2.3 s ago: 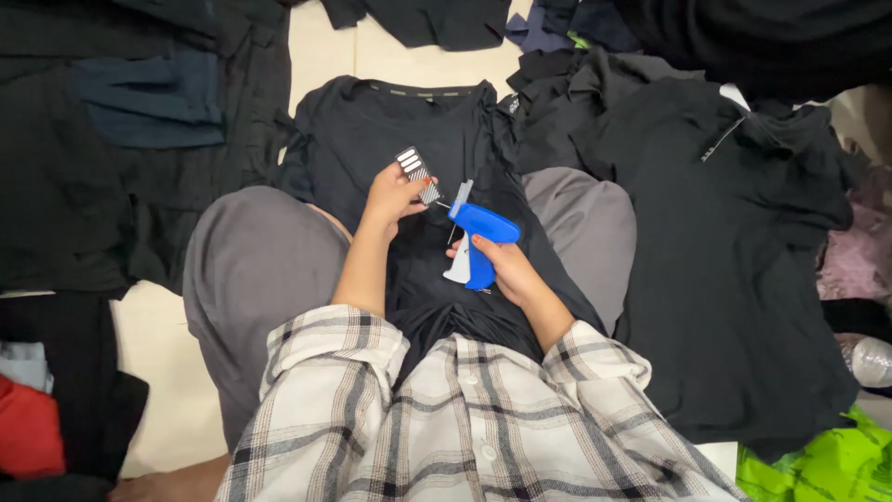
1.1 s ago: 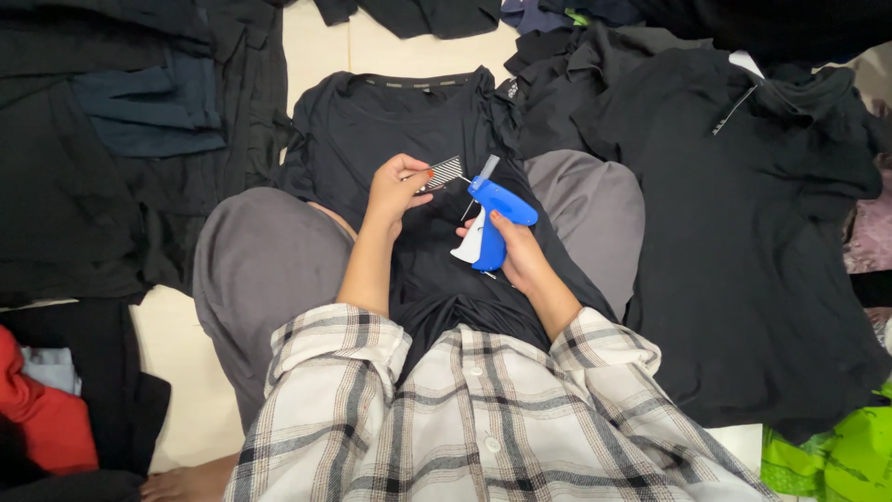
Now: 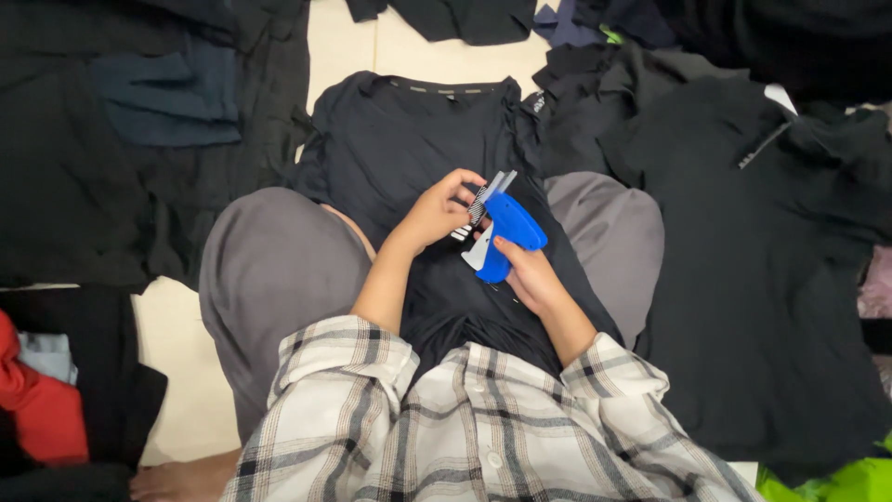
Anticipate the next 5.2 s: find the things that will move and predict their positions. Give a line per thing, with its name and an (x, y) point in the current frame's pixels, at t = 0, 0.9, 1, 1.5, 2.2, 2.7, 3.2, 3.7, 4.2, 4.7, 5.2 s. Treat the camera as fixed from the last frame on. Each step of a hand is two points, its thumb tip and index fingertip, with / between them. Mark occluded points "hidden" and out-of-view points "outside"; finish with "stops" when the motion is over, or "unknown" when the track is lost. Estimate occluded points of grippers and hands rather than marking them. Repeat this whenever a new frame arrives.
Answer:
blue tagging gun: (505, 231) (506, 107) (505, 104) (501, 102) (494, 102) (489, 102) (485, 92) (483, 80) stops
black and white striped hang tag: (472, 213) (483, 119) (481, 117) (476, 113) (470, 115) (464, 114) (459, 105) (450, 92) (448, 85) (454, 97) (450, 94)
left hand: (468, 221)/(484, 181) (449, 110)/(447, 91) (451, 109)/(449, 92) (449, 109)/(449, 92) (442, 106)/(422, 72) (439, 104)/(430, 58) (438, 101)/(426, 59) (438, 96)/(412, 54) (440, 93)/(422, 64) (456, 95)/(440, 77) (444, 88)/(431, 75)
right hand: (493, 233)/(491, 215) (493, 113)/(494, 109) (486, 108)/(488, 104) (485, 108)/(486, 101) (482, 112)/(476, 106) (474, 112)/(468, 107) (468, 104)/(464, 100) (463, 93)/(459, 88) (461, 85)/(458, 82) (467, 90)/(468, 87) (465, 89)/(473, 91)

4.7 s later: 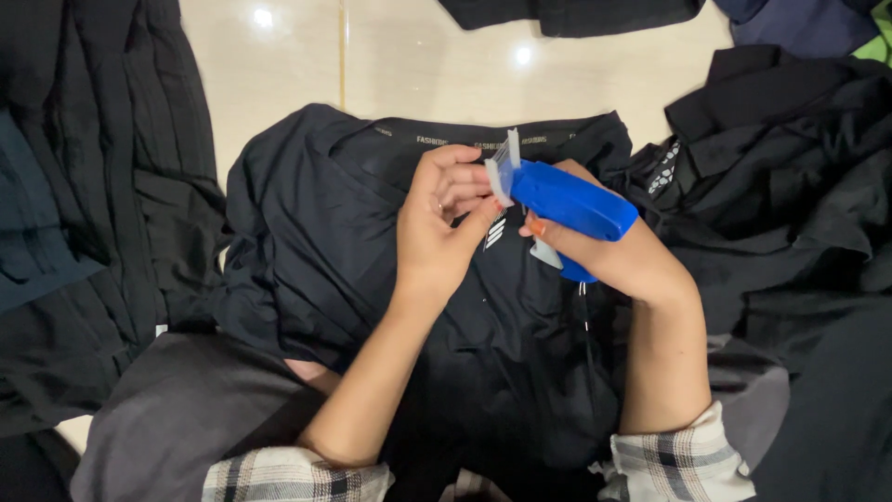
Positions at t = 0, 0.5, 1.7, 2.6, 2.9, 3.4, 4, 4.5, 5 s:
blue tagging gun: (567, 209) (553, 208) (574, 218) (657, 204) (641, 201) (576, 209) (565, 211) (561, 210) (549, 209)
black and white striped hang tag: (495, 223) (488, 215) (473, 212) (459, 190) (457, 199) (469, 208) (473, 210) (470, 212) (473, 219)
left hand: (499, 199)/(474, 152) (479, 181)/(455, 143) (472, 191)/(465, 179) (445, 192)/(442, 182) (445, 183)/(445, 157) (460, 184)/(448, 143) (462, 187)/(446, 133) (465, 189)/(393, 109) (470, 197)/(439, 143)
right hand: (521, 234)/(524, 211) (518, 224)/(534, 239) (538, 241)/(552, 244) (616, 210)/(599, 216) (605, 210)/(583, 202) (516, 234)/(531, 236) (511, 225)/(531, 237) (531, 223)/(527, 241) (509, 225)/(515, 232)

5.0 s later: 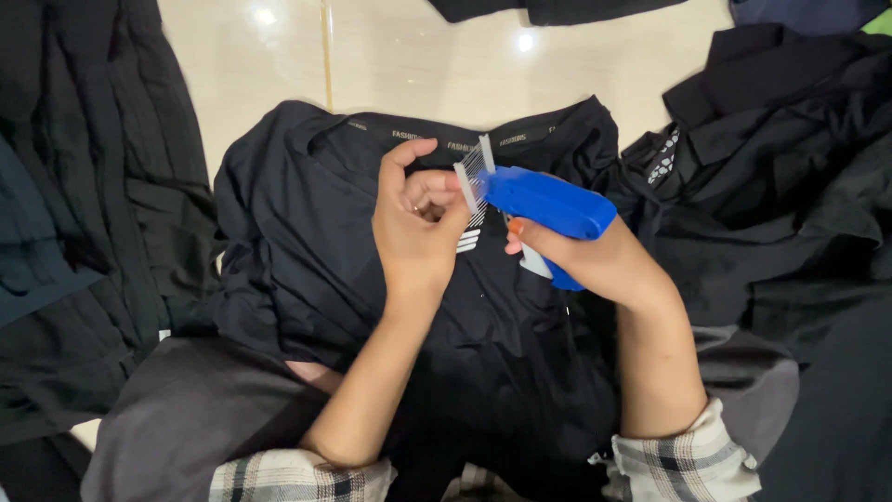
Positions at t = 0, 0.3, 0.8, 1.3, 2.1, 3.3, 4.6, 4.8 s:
left hand: (467, 198)/(433, 144) (466, 191)/(394, 120) (469, 183)/(379, 104) (460, 194)/(436, 115) (475, 181)/(438, 125) (458, 195)/(445, 131) (457, 184)/(403, 109) (458, 185)/(407, 112)
right hand: (505, 226)/(512, 234) (500, 227)/(509, 228) (508, 228)/(508, 229) (505, 231)/(514, 218) (499, 225)/(525, 221) (498, 220)/(519, 229) (527, 224)/(527, 245) (525, 223)/(525, 246)

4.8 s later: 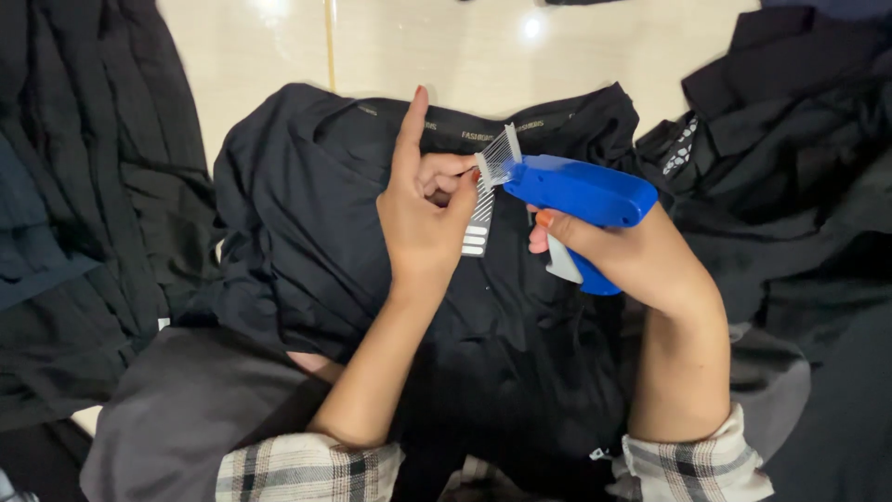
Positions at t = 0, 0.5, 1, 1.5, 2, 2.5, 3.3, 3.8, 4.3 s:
blue tagging gun: (577, 201) (635, 194) (622, 179) (593, 247) outside outside (589, 485) outside outside
black T-shirt with lettered neckband: (466, 307) (467, 307) (459, 315) (479, 357) stops
left hand: (469, 174)/(417, 96) (459, 172)/(400, 94) (463, 191)/(435, 99) (463, 229)/(465, 177) (622, 478)/(649, 457) outside outside outside (379, 345)/(394, 313)
right hand: (538, 214)/(538, 239) (594, 201)/(573, 206) (584, 182)/(570, 185) (548, 249)/(551, 256) outside outside (602, 495)/(611, 479) outside (622, 430)/(633, 425)

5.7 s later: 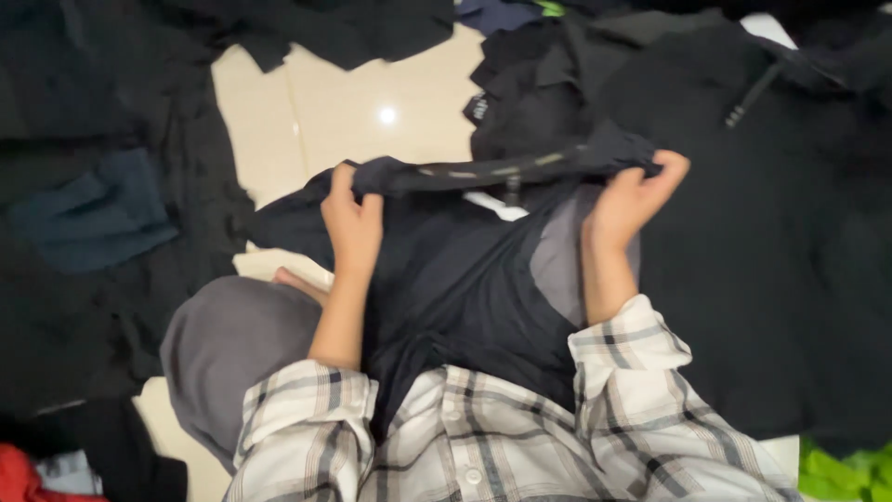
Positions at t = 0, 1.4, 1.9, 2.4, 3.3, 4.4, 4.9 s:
black and white striped hang tag: (495, 205) (828, 78) stops
black T-shirt with lettered neckband: (453, 272) (706, 182) (755, 190) (697, 265) (672, 221) (727, 228) (735, 216)
left hand: (369, 195)/(365, 177) (588, 304)/(609, 248) (679, 284)/(696, 274) outside (693, 292)/(706, 257) (706, 295)/(709, 259) (589, 122)/(581, 85)
right hand: (633, 174)/(656, 158) (731, 306)/(749, 287) (852, 398)/(851, 373) outside (878, 180)/(885, 197) (731, 224)/(756, 196) (733, 221)/(757, 194)

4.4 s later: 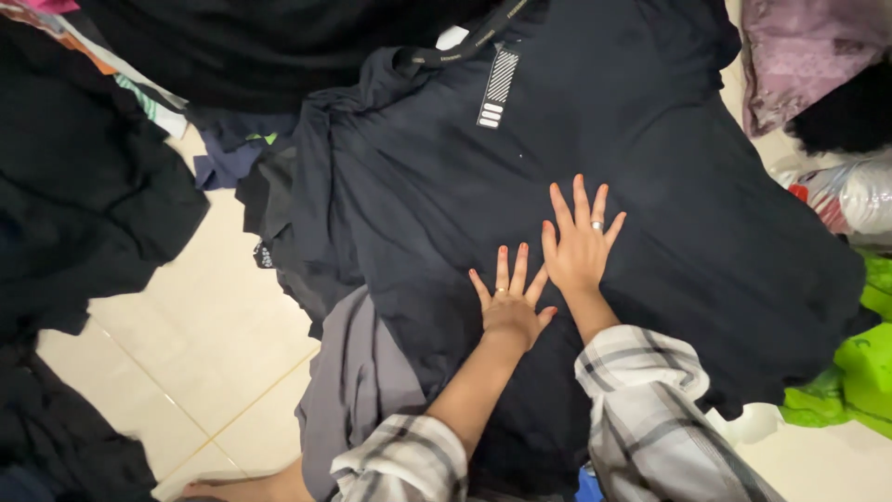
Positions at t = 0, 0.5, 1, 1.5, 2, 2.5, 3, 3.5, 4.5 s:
left hand: (555, 309)/(547, 265) (324, 237)/(284, 219) (228, 200)/(213, 179) (531, 236)/(519, 183) (531, 235)/(519, 184) (532, 236)/(518, 184) (530, 236)/(515, 184) (530, 237)/(515, 185) (307, 315)/(240, 263)

